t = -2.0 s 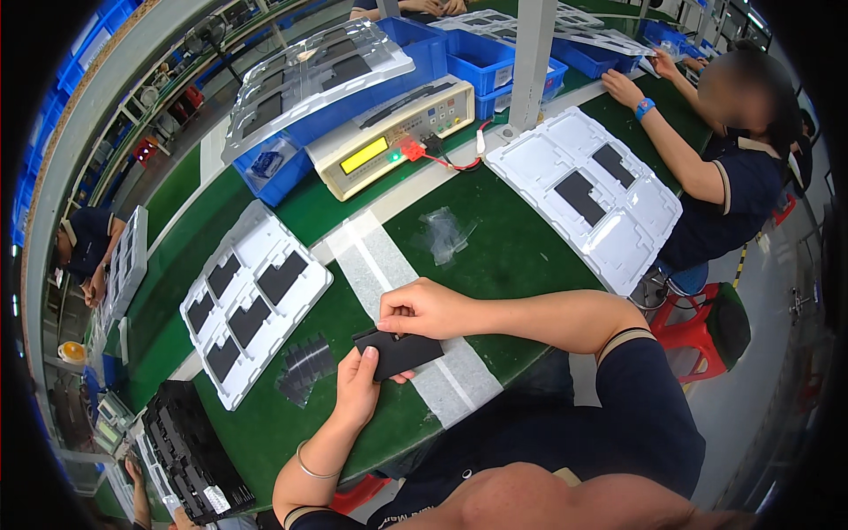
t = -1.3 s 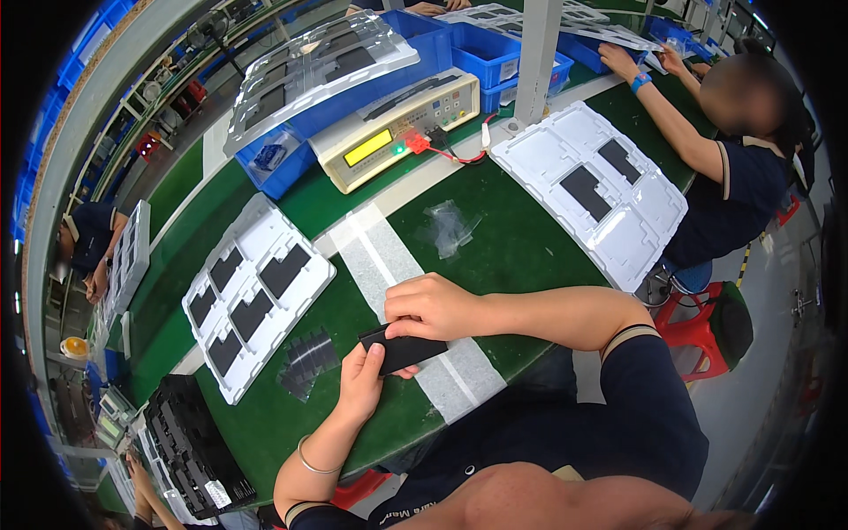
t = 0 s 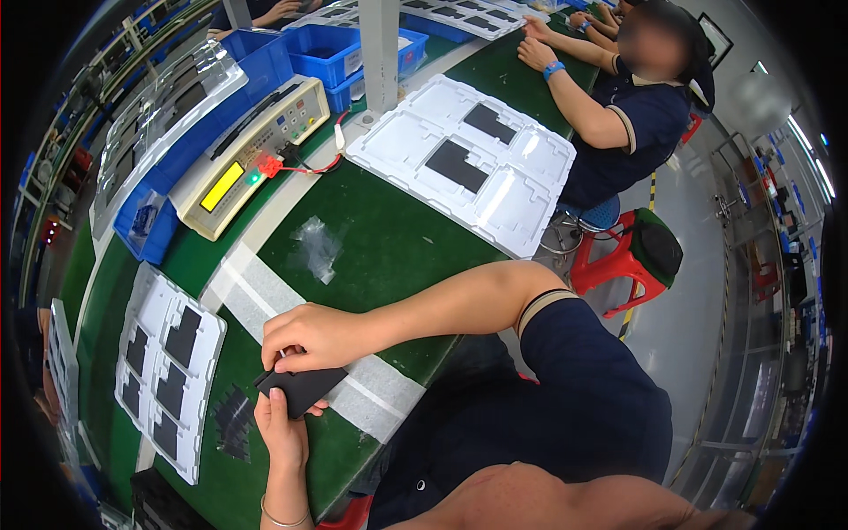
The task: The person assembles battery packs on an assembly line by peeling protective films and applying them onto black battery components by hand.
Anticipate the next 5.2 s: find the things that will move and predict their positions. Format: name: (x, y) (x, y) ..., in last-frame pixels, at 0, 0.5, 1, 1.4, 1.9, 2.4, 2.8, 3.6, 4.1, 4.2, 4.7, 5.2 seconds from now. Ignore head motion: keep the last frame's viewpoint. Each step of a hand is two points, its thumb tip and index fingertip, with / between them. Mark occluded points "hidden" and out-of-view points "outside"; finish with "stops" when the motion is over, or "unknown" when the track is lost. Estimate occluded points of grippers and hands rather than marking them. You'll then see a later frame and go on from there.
black L-shaped battery: (302, 387) (302, 386) (303, 388) (311, 388) (318, 390) (325, 391) (321, 387) (322, 388) (323, 390) (325, 390) (325, 387) (334, 389)
left hand: (270, 385)/(291, 374) (268, 384)/(287, 373) (269, 387)/(288, 375) (276, 386)/(297, 379) (277, 378)/(306, 370) (289, 386)/(318, 380) (287, 382)/(315, 375) (288, 384)/(316, 377) (287, 385)/(313, 378) (288, 385)/(313, 378) (294, 381)/(319, 378) (305, 374)/(329, 388)
right hand: (285, 370)/(280, 367) (284, 370)/(280, 368) (285, 378)/(276, 371) (289, 382)/(268, 381) (289, 376)/(268, 375) (296, 380)/(276, 381) (294, 380)/(273, 378) (289, 376)/(272, 377) (287, 381)/(275, 380) (288, 380)/(276, 379) (290, 372)/(279, 373) (292, 366)/(305, 363)

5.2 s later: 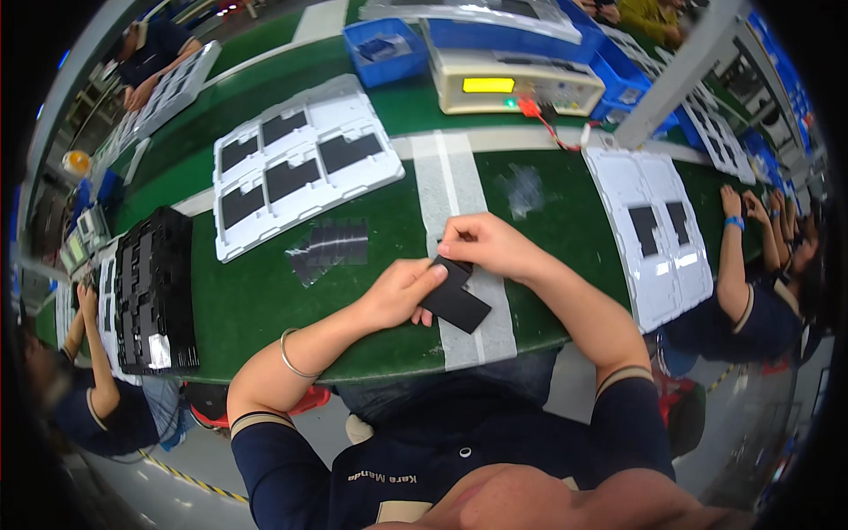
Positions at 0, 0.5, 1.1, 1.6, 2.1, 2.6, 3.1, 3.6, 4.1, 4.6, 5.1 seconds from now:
black L-shaped battery: (452, 297) (456, 306) (454, 277) (446, 274) (445, 252) (502, 249) (501, 279) (507, 292) (504, 301) stops
clear film strip with black tape: hidden hidden hidden hidden (456, 270) (451, 261) (449, 278) (457, 296) (458, 297) (459, 303) hidden
left hand: (443, 266)/(444, 293) (448, 274)/(436, 303) (428, 261)/(446, 278) (424, 261)/(443, 277) (417, 251)/(434, 254) (441, 309)/(454, 272) (430, 338)/(446, 291) (431, 350)/(452, 308) (436, 335)/(450, 311) (435, 347)/(453, 313) unknown
right hand: (440, 251)/(450, 258) (445, 263)/(458, 260) (461, 234)/(441, 217) (455, 269)/(427, 234) (477, 260)/(478, 242) (523, 263)/(520, 249) (509, 329)/(493, 255) (519, 333)/(495, 280) (518, 341)/(490, 289) stops

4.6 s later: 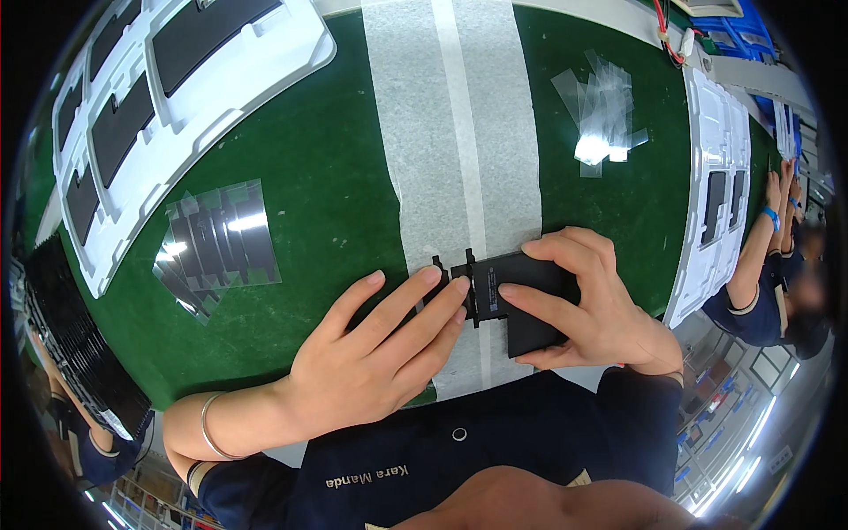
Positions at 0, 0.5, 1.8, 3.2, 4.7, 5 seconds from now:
black L-shaped battery: (526, 297) (526, 297) (526, 295) (466, 372) (450, 346) (445, 372)
clear film strip with black tape: (454, 288) hidden hidden (476, 311) (628, 323) (609, 240)
right hand: (534, 350)/(514, 289) (534, 351)/(514, 289) (537, 349)/(513, 288) (494, 373)/(501, 349) (679, 327)/(658, 343) (633, 269)/(644, 280)

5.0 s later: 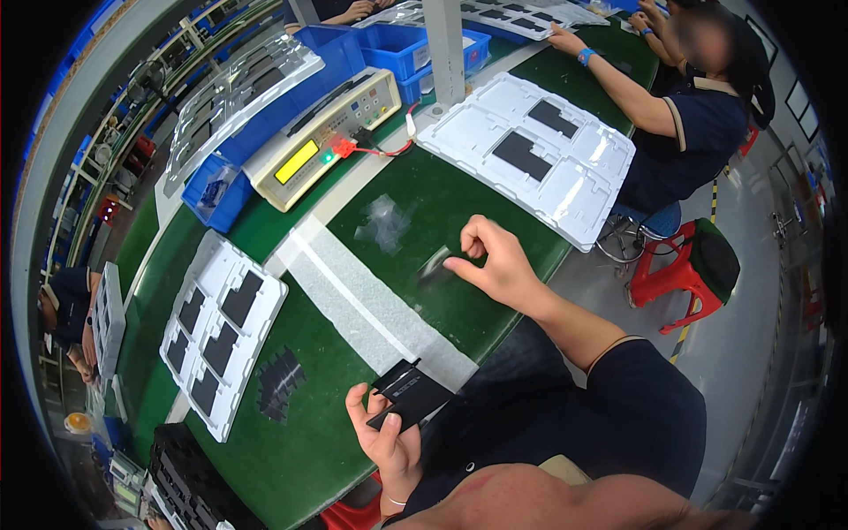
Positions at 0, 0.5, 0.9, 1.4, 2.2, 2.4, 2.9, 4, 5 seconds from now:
right hand: (458, 261)/(473, 257) (445, 316)/(458, 311) (517, 511)/(475, 524) (499, 498)/(465, 502) (494, 512)/(470, 509) (489, 515)/(462, 512) (499, 519)/(467, 522) (455, 520)/(437, 518) outside

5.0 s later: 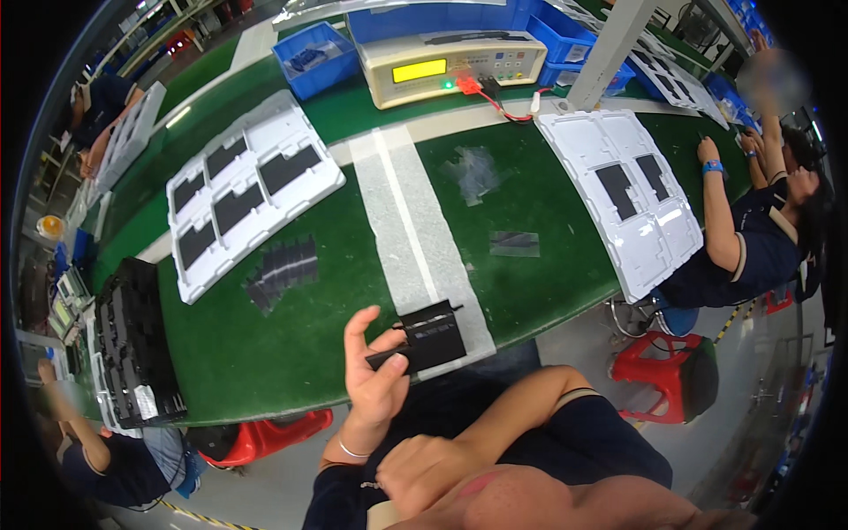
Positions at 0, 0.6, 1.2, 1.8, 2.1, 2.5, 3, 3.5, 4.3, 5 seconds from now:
black L-shaped battery: (427, 342) (430, 338) (422, 342) (423, 341) (428, 341) (433, 343) (435, 339) (447, 338) (449, 341) (441, 311)
left hand: (401, 360)/(368, 307) (408, 355)/(376, 301) (398, 359)/(368, 310) (399, 359)/(371, 318) (410, 361)/(383, 321) (416, 366)/(392, 325) (414, 359)/(394, 323) (400, 355)/(351, 307) (443, 351)/(429, 353) (464, 327)/(438, 320)
right hand: (432, 510)/(413, 506) (407, 520)/(403, 516) (497, 317)/(500, 310) (442, 338)/(432, 292) (444, 333)/(441, 319) (453, 329)/(456, 321) (456, 325)/(465, 318) (459, 344)/(457, 330) (453, 348)/(458, 331) (451, 326)/(460, 313)

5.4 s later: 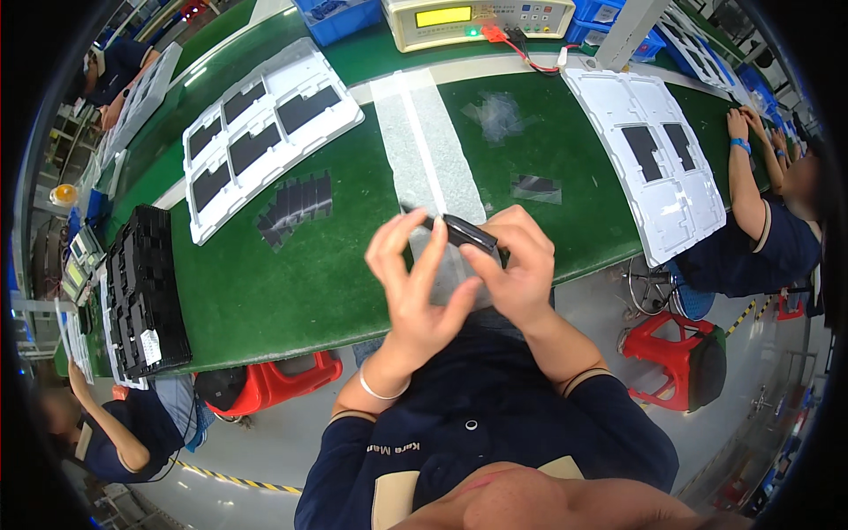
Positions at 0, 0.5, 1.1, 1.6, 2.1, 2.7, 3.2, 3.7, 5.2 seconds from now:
black L-shaped battery: (464, 235) (469, 285) (452, 290) (447, 286) (440, 297) (428, 286) (422, 281) (412, 285) (409, 289)
left hand: (476, 281)/(442, 226) (430, 298)/(379, 281) (408, 297)/(393, 262) (431, 300)/(396, 256) (440, 304)/(416, 279) (427, 302)/(381, 267) (377, 301)/(373, 244) (402, 293)/(407, 271) (409, 293)/(432, 280)
right hand: (469, 250)/(477, 233) (485, 291)/(486, 274) (466, 297)/(474, 281) (485, 265)/(484, 250) (476, 275)/(489, 264) (456, 313)/(462, 242) (463, 264)/(476, 264) (439, 273)/(435, 249) (453, 267)/(456, 270)

